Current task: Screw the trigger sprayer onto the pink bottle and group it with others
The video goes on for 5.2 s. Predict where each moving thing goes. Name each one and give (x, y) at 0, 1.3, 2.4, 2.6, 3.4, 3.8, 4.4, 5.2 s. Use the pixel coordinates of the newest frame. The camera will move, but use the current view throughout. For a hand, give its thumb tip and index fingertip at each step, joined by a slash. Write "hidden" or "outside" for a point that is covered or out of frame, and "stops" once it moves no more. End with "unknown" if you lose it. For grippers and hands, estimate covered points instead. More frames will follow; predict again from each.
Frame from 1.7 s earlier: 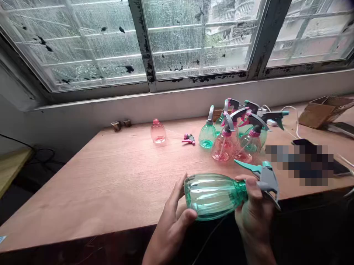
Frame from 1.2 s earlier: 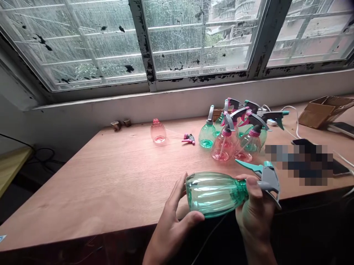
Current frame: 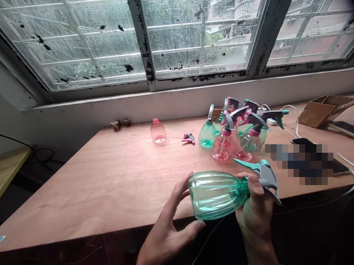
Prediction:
left hand: (202, 225)/(188, 177) (191, 199)/(187, 173) (194, 209)/(187, 174) (199, 214)/(190, 177) (203, 217)/(188, 174) (191, 204)/(187, 174) (207, 214)/(189, 171) (200, 213)/(192, 176)
right hand: (251, 173)/(240, 179) (248, 173)/(238, 179) (251, 172)/(240, 179) (249, 172)/(240, 180) (250, 173)/(241, 178) (248, 173)/(238, 177) (252, 176)/(243, 183) (246, 168)/(236, 174)

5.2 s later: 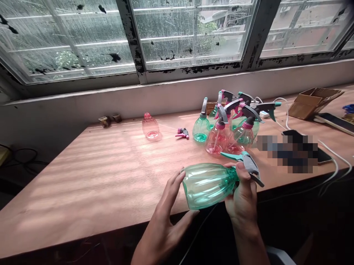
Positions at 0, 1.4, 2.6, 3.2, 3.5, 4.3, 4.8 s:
green spray bottle: (212, 185) (222, 187) (213, 188) (237, 191) (253, 181) (238, 150) (238, 150)
left hand: (193, 210)/(184, 174) (210, 213)/(193, 168) (211, 214)/(187, 169) (232, 211)/(227, 183) (247, 210)/(224, 168) (183, 166)/(176, 151) (153, 128)/(147, 121)
right hand: (238, 162)/(229, 168) (253, 162)/(241, 167) (244, 168)/(232, 172) (262, 163)/(253, 169) (283, 164)/(277, 170) (256, 159)/(280, 140) unknown

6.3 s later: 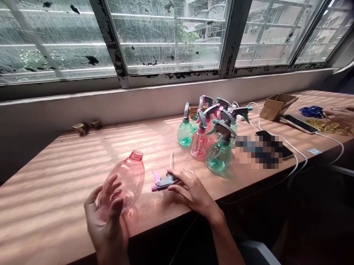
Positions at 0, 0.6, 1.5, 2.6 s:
pink bottle: (123, 184) (132, 189) (154, 187) (163, 187)
pink and grey trigger sprayer: (166, 181) (214, 154) (188, 160) (206, 163)
left hand: (119, 192)/(105, 183) (108, 190)/(113, 177) (142, 192)/(138, 175) (151, 186)/(148, 172)
right hand: (169, 186)/(166, 171) (229, 160)/(216, 173) (184, 183)/(188, 168) (191, 177)/(194, 167)

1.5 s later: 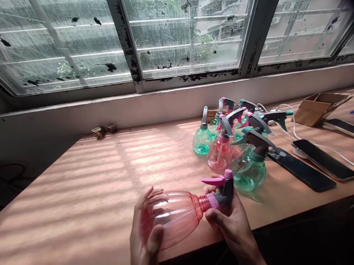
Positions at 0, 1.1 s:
pink bottle: (173, 217) (184, 217)
pink and grey trigger sprayer: (224, 191) (245, 191)
left hand: (156, 218)/(151, 190) (167, 211)/(162, 186)
right hand: (209, 210)/(211, 186) (217, 201)/(218, 185)

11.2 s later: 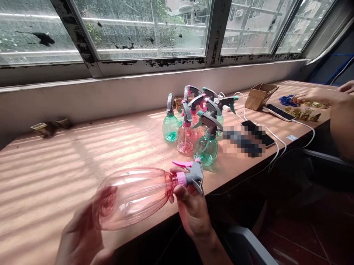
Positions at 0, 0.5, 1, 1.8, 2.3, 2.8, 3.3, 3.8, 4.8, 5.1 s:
pink bottle: (132, 201) (133, 207) (127, 217) (129, 225) (139, 225) (164, 217) (149, 201) (153, 152) (161, 152) (161, 152)
pink and grey trigger sprayer: (194, 174) (196, 177) (185, 194) (193, 192) (203, 186) (205, 178) (177, 155) (148, 121) (166, 127) (166, 127)
right hand: (173, 187)/(175, 172) (175, 195)/(169, 181) (154, 231)/(154, 200) (170, 224)/(168, 193) (180, 218)/(177, 201) (185, 187)/(182, 205) (153, 158)/(145, 182) (140, 126)/(144, 128) (165, 204)/(161, 180) (169, 200)/(161, 184)

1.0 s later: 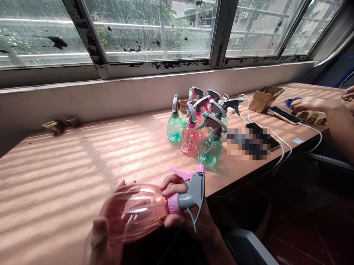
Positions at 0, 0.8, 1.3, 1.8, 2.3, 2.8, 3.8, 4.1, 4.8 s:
pink bottle: (136, 212) (139, 218) (149, 219) (171, 214) (157, 197) (158, 152) (166, 151) stops
pink and grey trigger sprayer: (192, 191) (201, 189) (210, 184) (212, 177) (185, 154) (154, 121) (172, 128) stops
left hand: (103, 211)/(120, 183) (98, 253)/(109, 186) (110, 264)/(120, 188) (148, 190)/(165, 188) (140, 199)/(142, 180) (169, 188)/(160, 173) (128, 212)/(126, 191) (126, 214)/(125, 194) (125, 216)/(124, 196)
right hand: (162, 225)/(161, 197) (178, 219)/(175, 190) (187, 214)/(184, 198) (191, 185)/(188, 203) (161, 156)/(153, 179) (146, 126)/(150, 128) (169, 203)/(165, 180) (173, 199)/(166, 183) (179, 196)/(168, 183)

